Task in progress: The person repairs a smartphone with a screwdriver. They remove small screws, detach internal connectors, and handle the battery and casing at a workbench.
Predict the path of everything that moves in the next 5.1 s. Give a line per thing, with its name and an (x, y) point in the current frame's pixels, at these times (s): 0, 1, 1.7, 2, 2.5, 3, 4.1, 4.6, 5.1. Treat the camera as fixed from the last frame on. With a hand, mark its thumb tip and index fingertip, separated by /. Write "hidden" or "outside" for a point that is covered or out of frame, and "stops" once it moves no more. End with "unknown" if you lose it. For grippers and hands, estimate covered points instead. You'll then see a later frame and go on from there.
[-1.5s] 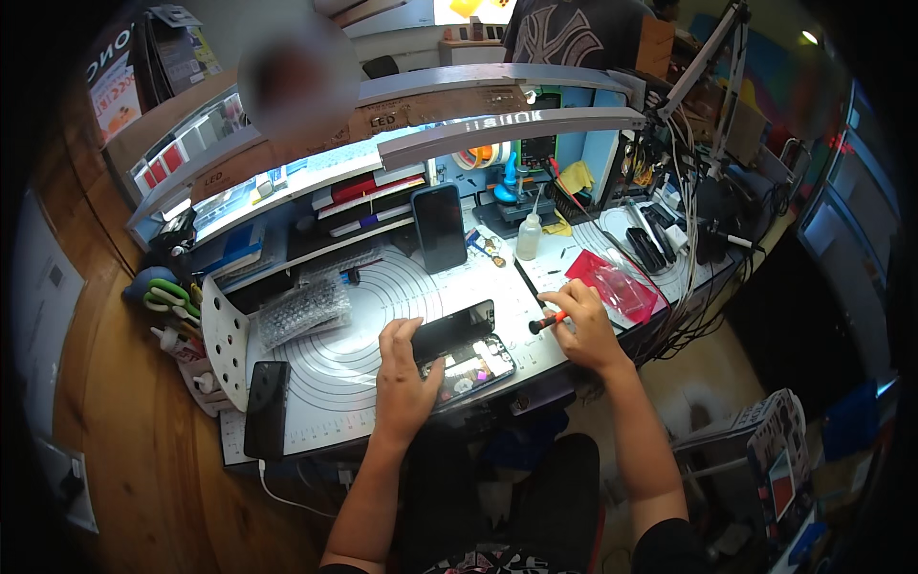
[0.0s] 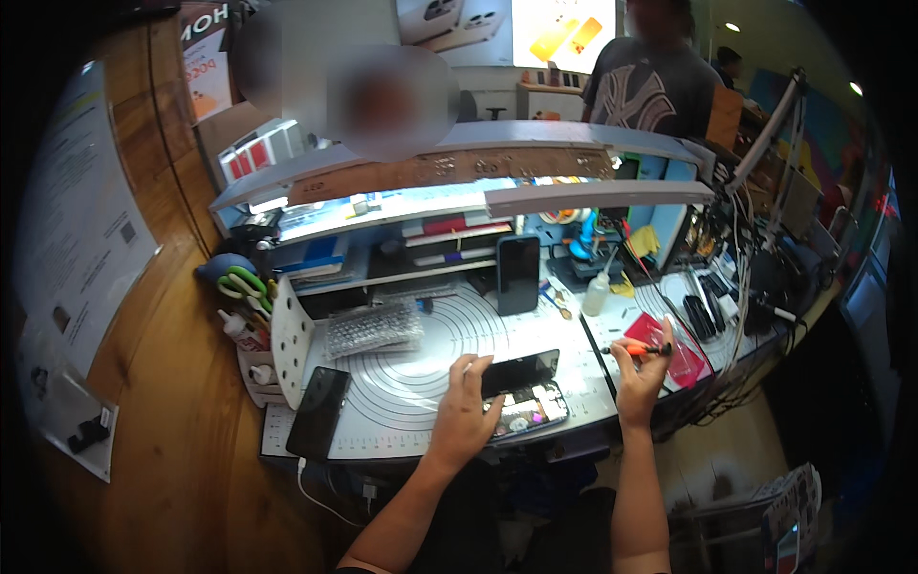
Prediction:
orange and black screwdriver: (641, 349) (596, 371) (568, 375) (570, 375) (574, 374) (580, 369) (580, 368) (573, 370) (571, 372)
left hand: (500, 400)/(487, 359) (498, 398)/(486, 356) (498, 401)/(487, 358) (498, 401)/(487, 358) (497, 402)/(486, 358) (499, 402)/(486, 356) (479, 395)/(488, 379) (505, 405)/(498, 393) (502, 405)/(497, 399)
right hand: (615, 347)/(660, 319) (574, 377)/(640, 335) (543, 389)/(592, 341) unknown

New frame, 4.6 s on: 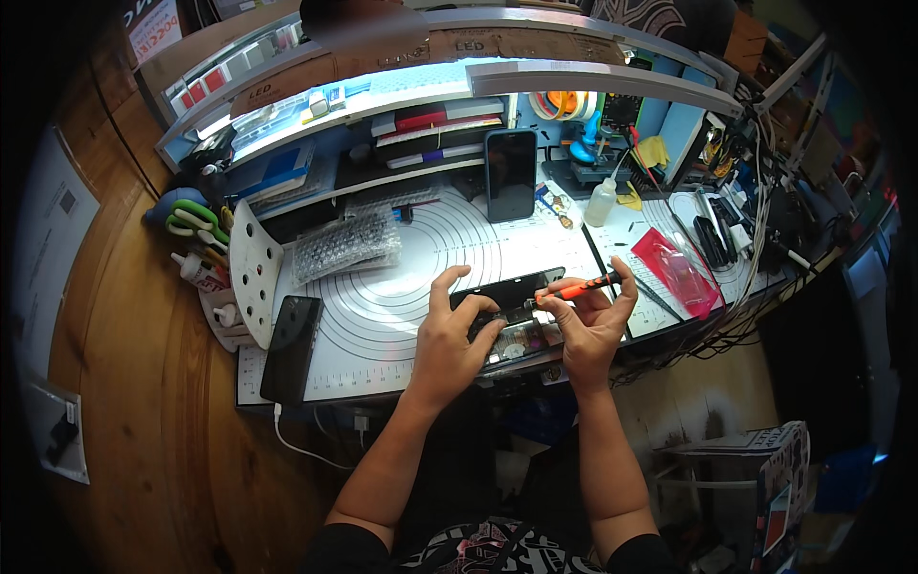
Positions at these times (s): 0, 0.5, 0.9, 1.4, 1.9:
orange and black screwdriver: (579, 288) (576, 290) (571, 290) (555, 292) (569, 290)
right hand: (547, 300)/(606, 255) (544, 305)/(602, 257) (539, 306)/(595, 259) (526, 308)/(579, 262) (536, 305)/(590, 259)

